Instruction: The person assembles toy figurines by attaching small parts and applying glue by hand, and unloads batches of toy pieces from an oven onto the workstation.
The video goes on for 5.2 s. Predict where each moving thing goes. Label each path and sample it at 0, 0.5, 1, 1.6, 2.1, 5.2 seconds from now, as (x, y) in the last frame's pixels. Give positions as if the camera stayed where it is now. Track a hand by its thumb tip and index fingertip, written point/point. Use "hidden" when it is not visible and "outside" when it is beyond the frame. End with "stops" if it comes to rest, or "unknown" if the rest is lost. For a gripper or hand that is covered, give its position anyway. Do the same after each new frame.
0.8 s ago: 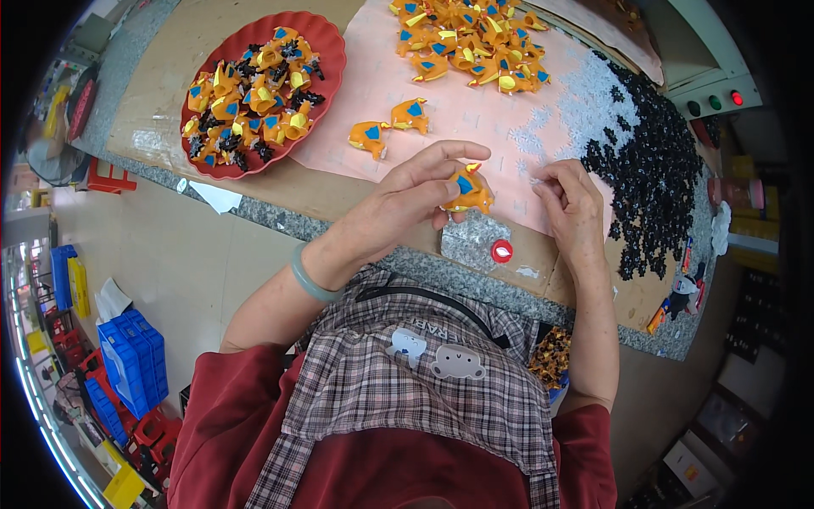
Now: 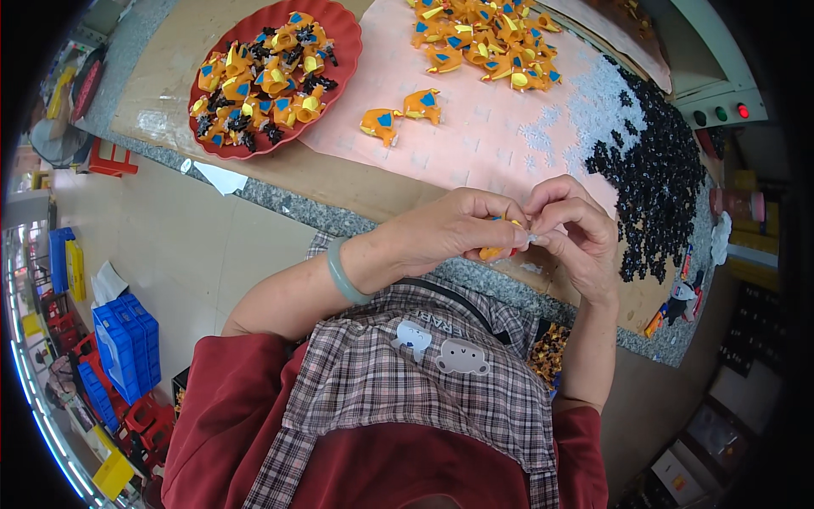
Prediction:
orange dragon figurine with blue wings: (501, 242) (488, 206) (506, 215) (506, 213) (498, 202) (441, 85)
small pale gray plastic part: (534, 238) (524, 209) (536, 218) (527, 210) (520, 209) hidden
left hand: (526, 234)/(527, 246) (517, 214)/(514, 214) (517, 206)/(533, 195) (509, 210)/(527, 196) (509, 201)/(520, 184) unknown
right hand: (530, 236)/(533, 220) (530, 224)/(525, 201) (541, 222)/(544, 212) (534, 219)/(538, 208) (527, 218)/(532, 208) (548, 178)/(540, 160)

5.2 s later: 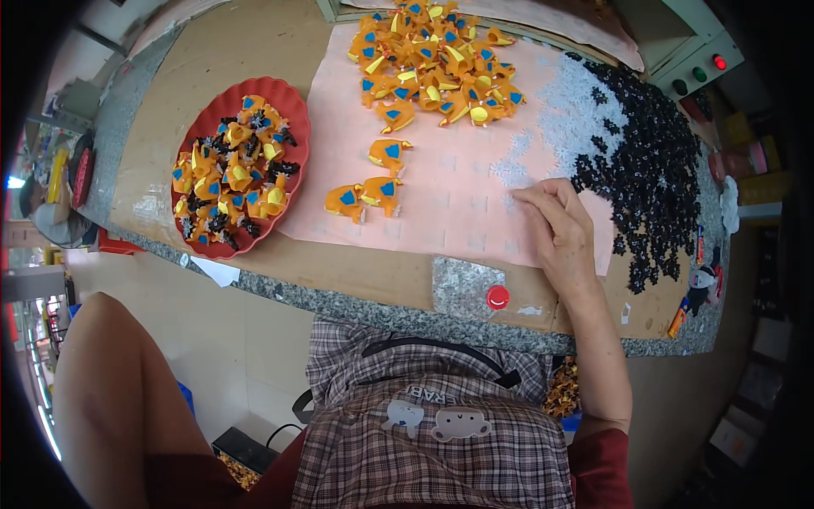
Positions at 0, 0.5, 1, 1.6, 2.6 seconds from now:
orange dragon figurine with blue wings: (483, 115) (483, 115) (483, 115) hidden (478, 212)
small pale gray plastic part: hidden (517, 207) (522, 204) (528, 200) (555, 225)
right hand: (528, 209)/(514, 193) (528, 217)/(526, 200) (518, 223)/(516, 210) (532, 201)/(526, 196) (559, 231)/(555, 215)

